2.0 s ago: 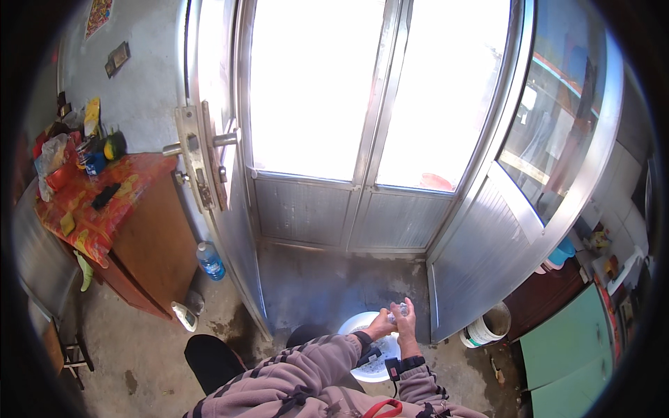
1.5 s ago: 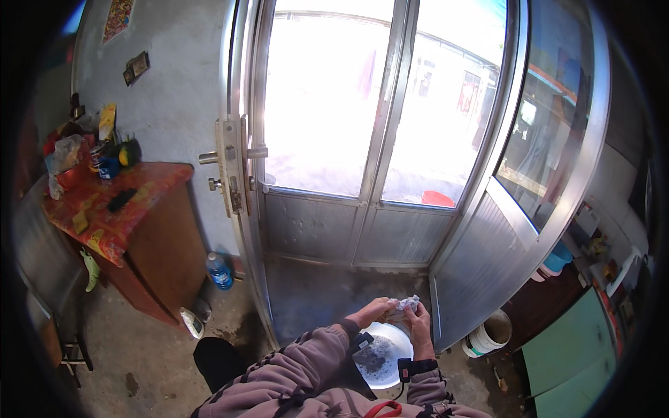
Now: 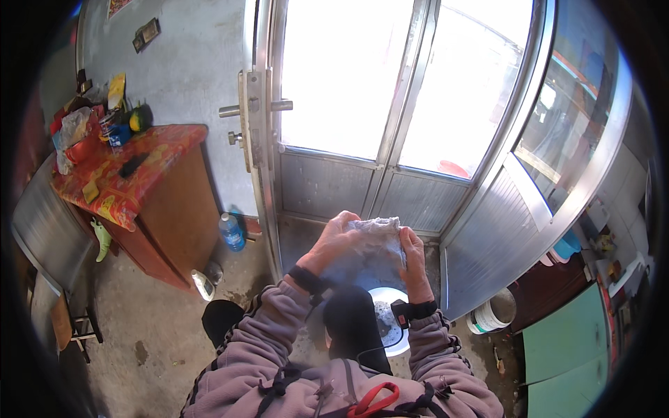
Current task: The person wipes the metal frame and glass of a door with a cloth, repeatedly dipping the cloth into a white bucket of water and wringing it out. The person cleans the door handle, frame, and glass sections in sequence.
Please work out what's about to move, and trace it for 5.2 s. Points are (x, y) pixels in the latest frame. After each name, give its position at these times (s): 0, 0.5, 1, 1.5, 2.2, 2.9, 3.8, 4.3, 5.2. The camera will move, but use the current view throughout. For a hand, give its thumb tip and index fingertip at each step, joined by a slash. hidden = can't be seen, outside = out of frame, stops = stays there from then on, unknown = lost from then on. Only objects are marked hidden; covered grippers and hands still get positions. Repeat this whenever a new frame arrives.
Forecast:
grey cleaning cloth: (376, 234) (368, 242) (343, 238) (340, 238) (191, 201) (225, 36) (270, 72) (259, 70) (267, 66)
metal and glass door with lever handles: (261, 157) (261, 157) (261, 157) (261, 157) (261, 157) (262, 156) (290, 162) (289, 168) (292, 163)
left hand: (365, 232)/(363, 222) (348, 237)/(351, 233) (337, 227)/(343, 221) (330, 238)/(321, 217) (205, 213)/(177, 181) (232, 51)/(223, 29) (267, 78)/(265, 59) (264, 77)/(262, 63) (267, 81)/(272, 61)
right hand: (402, 227)/(390, 230) (376, 231)/(372, 232) (362, 228)/(349, 224) (349, 232)/(335, 229) (277, 235)/(299, 204) (253, 221)/(259, 203) (280, 218)/(285, 202) (280, 221)/(282, 210) (284, 218)/(290, 210)

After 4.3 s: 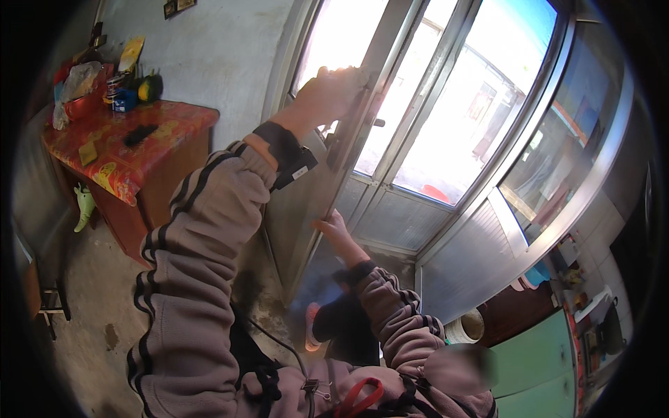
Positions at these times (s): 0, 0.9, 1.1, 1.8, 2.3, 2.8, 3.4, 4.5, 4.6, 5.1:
grey cleaning cloth: (353, 86) (360, 85) (373, 87) (354, 78) (345, 87) (350, 95) (354, 167) (328, 118) (322, 112) (301, 115)
metal and glass door with lever handles: (324, 172) (326, 169) (324, 169) (322, 169) (327, 172) (320, 174) (330, 136) (319, 173) stops
left hand: (358, 94)/(356, 80) (355, 97)/(367, 82) (351, 89)/(369, 74) (334, 83)/(347, 69) (335, 102)/(345, 88) (341, 99)/(346, 80) (342, 168)/(351, 152) (327, 129)/(332, 108) (322, 121)/(328, 107) (301, 110)/(293, 96)

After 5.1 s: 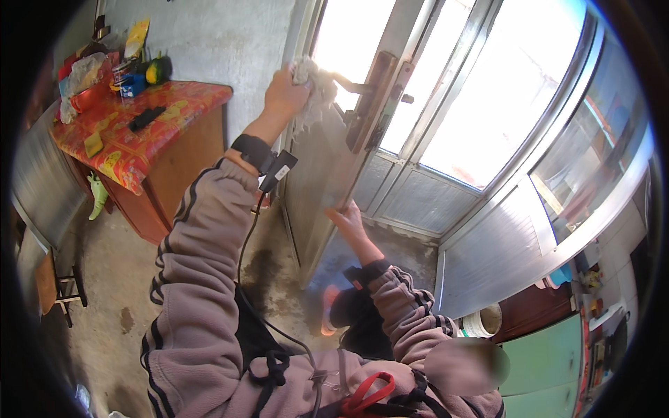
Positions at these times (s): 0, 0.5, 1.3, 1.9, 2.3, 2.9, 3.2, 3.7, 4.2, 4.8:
grey cleaning cloth: (314, 89) (385, 72) (319, 86) (339, 139) (346, 160) (347, 112) (356, 145) (339, 145) (325, 89) (350, 114)
metal and glass door with lever handles: (339, 152) (337, 153) (343, 152) (347, 123) (343, 131) (356, 148) (355, 165) (349, 163) (344, 157) (345, 155)
left hand: (313, 82)/(304, 67) (367, 70)/(390, 55) (335, 101)/(337, 86) (344, 142)/(344, 129) (347, 165)/(346, 153) (357, 118)/(347, 97) (360, 150)/(356, 128) (337, 158)/(336, 143) (308, 88)/(314, 73) (365, 124)/(352, 98)
right hand: (327, 208)/(330, 194) (327, 210)/(330, 195) (328, 210)/(332, 197) (329, 209)/(334, 197) (332, 208)/(337, 201) (335, 210)/(339, 194) (338, 215)/(342, 192) (336, 215)/(345, 187) stops

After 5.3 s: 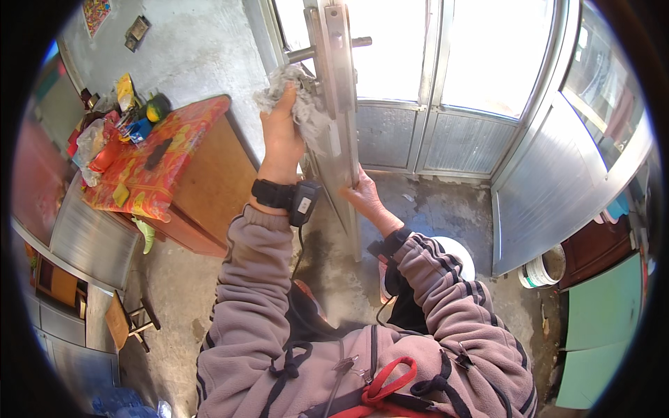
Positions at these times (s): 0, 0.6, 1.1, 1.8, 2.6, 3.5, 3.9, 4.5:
grey cleaning cloth: (296, 99) (298, 110) (294, 93) (288, 99) (276, 102) (289, 101) (239, 95) (292, 37)
left hand: (297, 83)/(294, 76) (294, 98)/(296, 90) (306, 93)/(299, 79) (302, 97)/(292, 75) (281, 94)/(273, 82) (303, 100)/(298, 85) (259, 96)/(247, 76) (293, 33)/(291, 19)
right hand: (340, 189)/(346, 153) (338, 191)/(344, 155) (337, 192)/(343, 159) (338, 194)/(343, 160) (333, 196)/(339, 159) (335, 195)/(338, 162) (335, 191)/(338, 172) (340, 200)/(343, 164)

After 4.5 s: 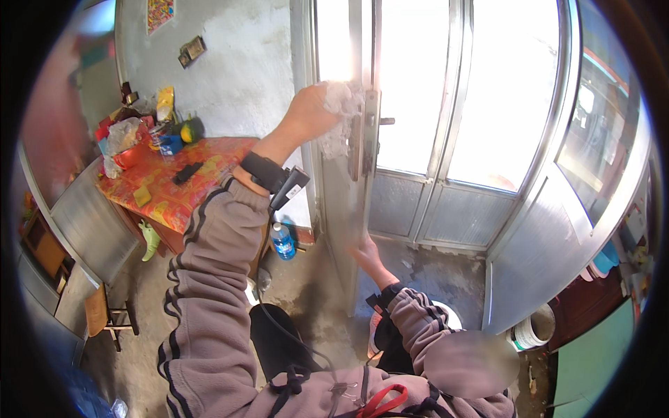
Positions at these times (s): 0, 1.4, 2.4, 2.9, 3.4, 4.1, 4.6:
grey cleaning cloth: (340, 113) outside outside (423, 36) (391, 28) (384, 127) (382, 218)
metal and glass door with lever handles: (350, 183) (355, 153) (349, 155) (351, 159) (346, 163) (353, 172) (338, 163)
left hand: (341, 110)/(341, 99) outside outside (410, 56)/(449, 19) (397, 31)/outside (377, 136)/(385, 97) (385, 222)/(388, 193)
right hand: (348, 247)/(355, 218) (355, 255)/(372, 221) (357, 255)/(370, 223) (360, 257)/(372, 225) (360, 252)/(371, 223) (359, 248)/(371, 220) (353, 255)/(363, 224)

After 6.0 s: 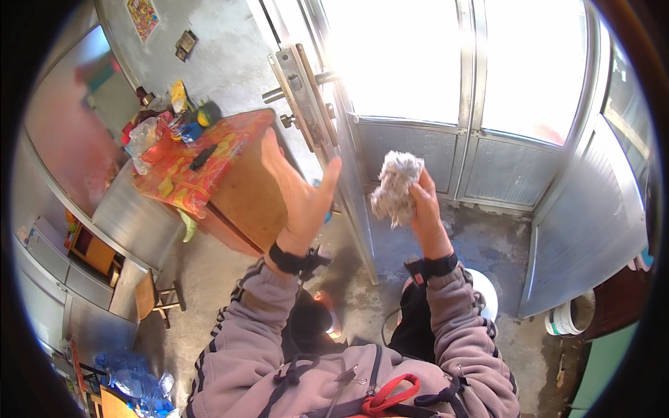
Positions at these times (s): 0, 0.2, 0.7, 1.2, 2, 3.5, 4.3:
grey cleaning cloth: (397, 186) (380, 120) (316, 85) (331, 83) (320, 79) (304, 94) (295, 100)
metal and glass door with lever handles: (326, 141) (326, 141) (307, 128) (308, 131) (295, 136) (283, 137) (276, 141)
left hand: (338, 162)/(272, 134) (343, 136)/(277, 112) (329, 136)/(276, 111) (325, 137)/(272, 112) (314, 140)/(262, 114) (299, 142)/(250, 119) (295, 143)/(246, 120)
right hand: (406, 179)/(398, 158) (385, 110)/(391, 83) (316, 89)/(320, 75) (305, 65)/(326, 48) (295, 59)/(309, 46) (285, 76)/(295, 71) (276, 82)/(286, 64)

